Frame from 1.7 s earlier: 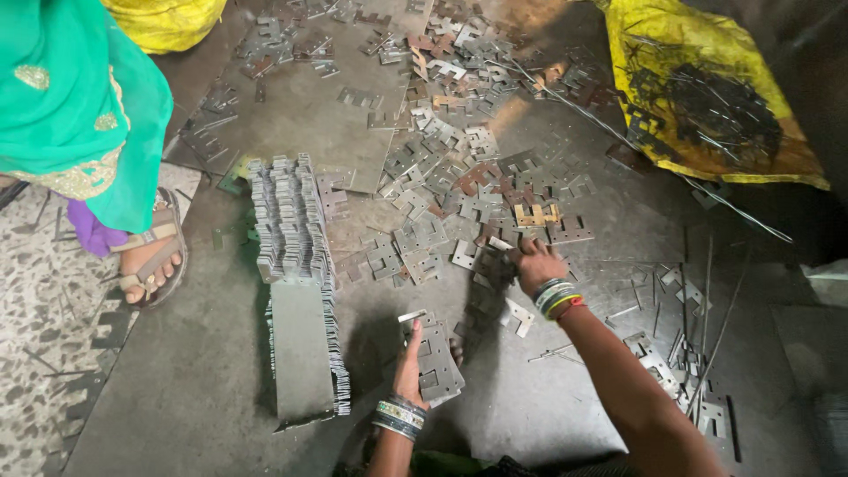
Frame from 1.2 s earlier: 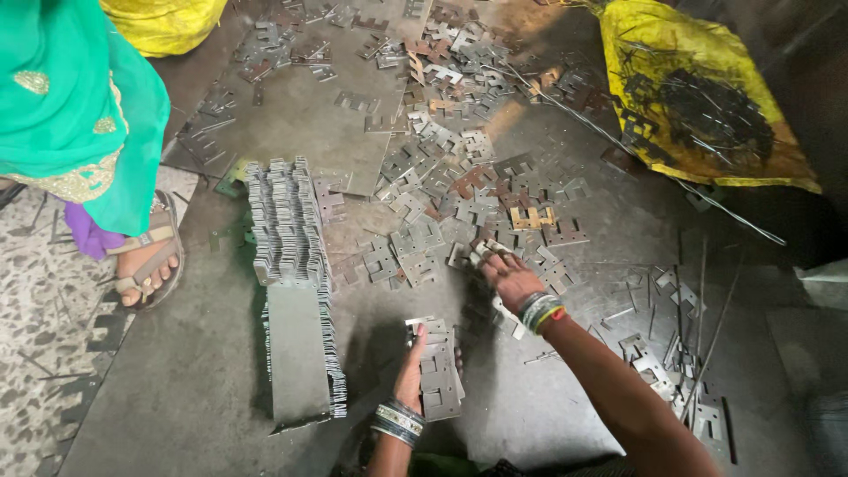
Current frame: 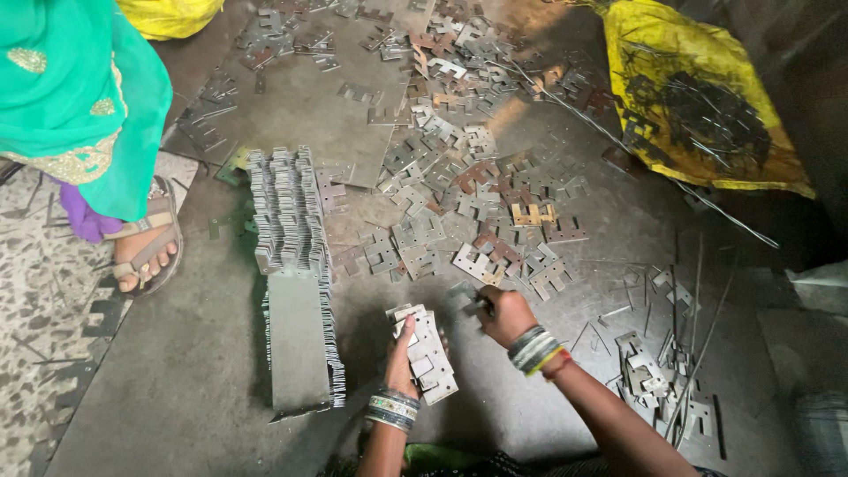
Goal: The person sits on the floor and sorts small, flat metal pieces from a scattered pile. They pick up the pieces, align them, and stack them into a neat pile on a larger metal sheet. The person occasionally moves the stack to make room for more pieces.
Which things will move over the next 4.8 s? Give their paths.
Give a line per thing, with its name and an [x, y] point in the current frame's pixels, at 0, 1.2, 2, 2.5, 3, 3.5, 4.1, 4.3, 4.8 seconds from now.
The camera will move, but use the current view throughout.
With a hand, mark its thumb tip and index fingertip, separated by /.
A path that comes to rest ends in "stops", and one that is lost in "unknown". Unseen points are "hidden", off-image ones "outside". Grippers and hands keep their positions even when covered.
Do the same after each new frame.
bundle of E-shaped metal plates: [427, 354] [424, 350] [425, 349] [428, 348] [426, 348] [425, 351] [424, 337] stops
dark E-shaped metal plate: hidden hidden [489, 266] [485, 285] [422, 342] hidden hidden hidden hidden
left hand: [406, 318]/[421, 321] [402, 316]/[421, 316] [409, 321]/[420, 319] [412, 323]/[422, 317] [398, 315]/[425, 316] [398, 317]/[414, 313] [386, 298]/[400, 290] [383, 292]/[400, 283] [381, 305]/[405, 301]
right hand: [482, 312]/[479, 301] [498, 259]/[498, 243] [513, 259]/[500, 249] [498, 297]/[507, 273] [479, 310]/[486, 284] [470, 305]/[481, 296] [482, 316]/[474, 286] [455, 351]/[455, 328] [537, 332]/[550, 319]

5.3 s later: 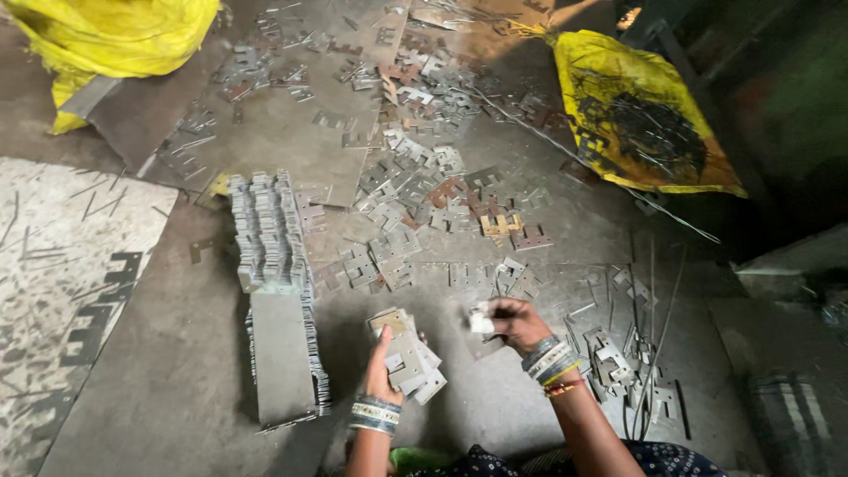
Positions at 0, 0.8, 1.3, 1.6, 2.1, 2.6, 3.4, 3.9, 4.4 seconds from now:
bundle of E-shaped metal plates: [407, 355] [410, 363] [405, 360] [407, 361] [406, 356] [411, 359] [430, 364] [427, 404] [419, 387]
grey E-shaped metal plate: hidden hidden [552, 335] [568, 322] [439, 339] [415, 347] hidden hidden hidden
left hand: [384, 332]/[401, 327] [401, 340]/[404, 337] [380, 334]/[403, 330] [391, 338]/[404, 333] [390, 338]/[399, 330] [383, 334]/[406, 332] [436, 383]/[425, 349] [442, 412]/[416, 367] [383, 340]/[405, 362]
right hand: [489, 325]/[485, 313] [569, 336]/[575, 328] [561, 341]/[574, 333] [577, 342]/[580, 323] [464, 342]/[456, 330] [434, 348]/[424, 343] [453, 384]/[451, 332] [444, 409]/[432, 368] [425, 407]/[440, 340]

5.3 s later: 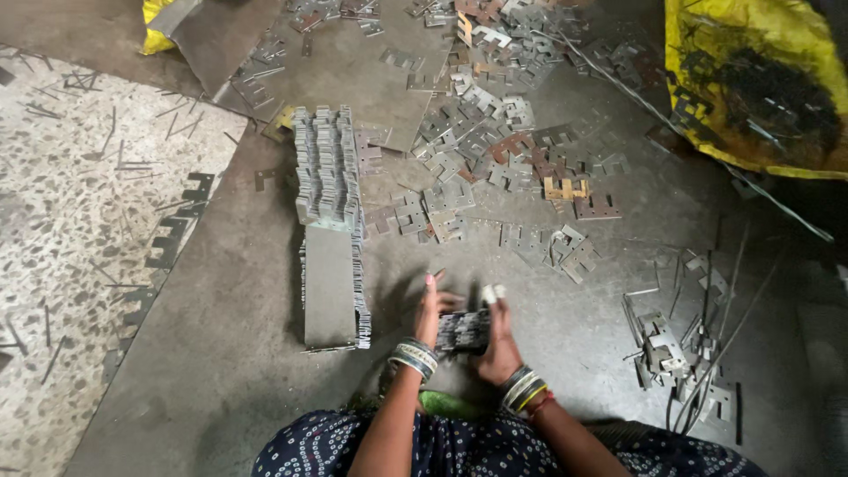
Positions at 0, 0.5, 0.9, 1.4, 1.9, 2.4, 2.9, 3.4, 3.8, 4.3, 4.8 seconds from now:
bundle of E-shaped metal plates: [464, 330] [460, 329] [459, 326] [468, 338] [470, 345] [466, 340] [335, 277] [320, 231] [338, 226] [348, 226] [343, 231]
left hand: [425, 280]/[444, 273] [423, 280]/[443, 269] [427, 281]/[444, 270] [430, 287]/[447, 276] [449, 304]/[448, 292] [403, 350]/[380, 314] [381, 366]/[358, 350] [371, 368]/[356, 362] [342, 264]/[306, 246] [292, 201]/[296, 195] [284, 201]/[291, 193]
right hand: [470, 354]/[492, 290] [464, 356]/[487, 296] [461, 360]/[488, 310] [466, 365]/[494, 317] [475, 372]/[490, 317] [474, 368]/[483, 323] [352, 301]/[357, 256] [339, 254]/[332, 198] [363, 264]/[399, 210] [361, 262]/[385, 209] [360, 261]/[378, 211]

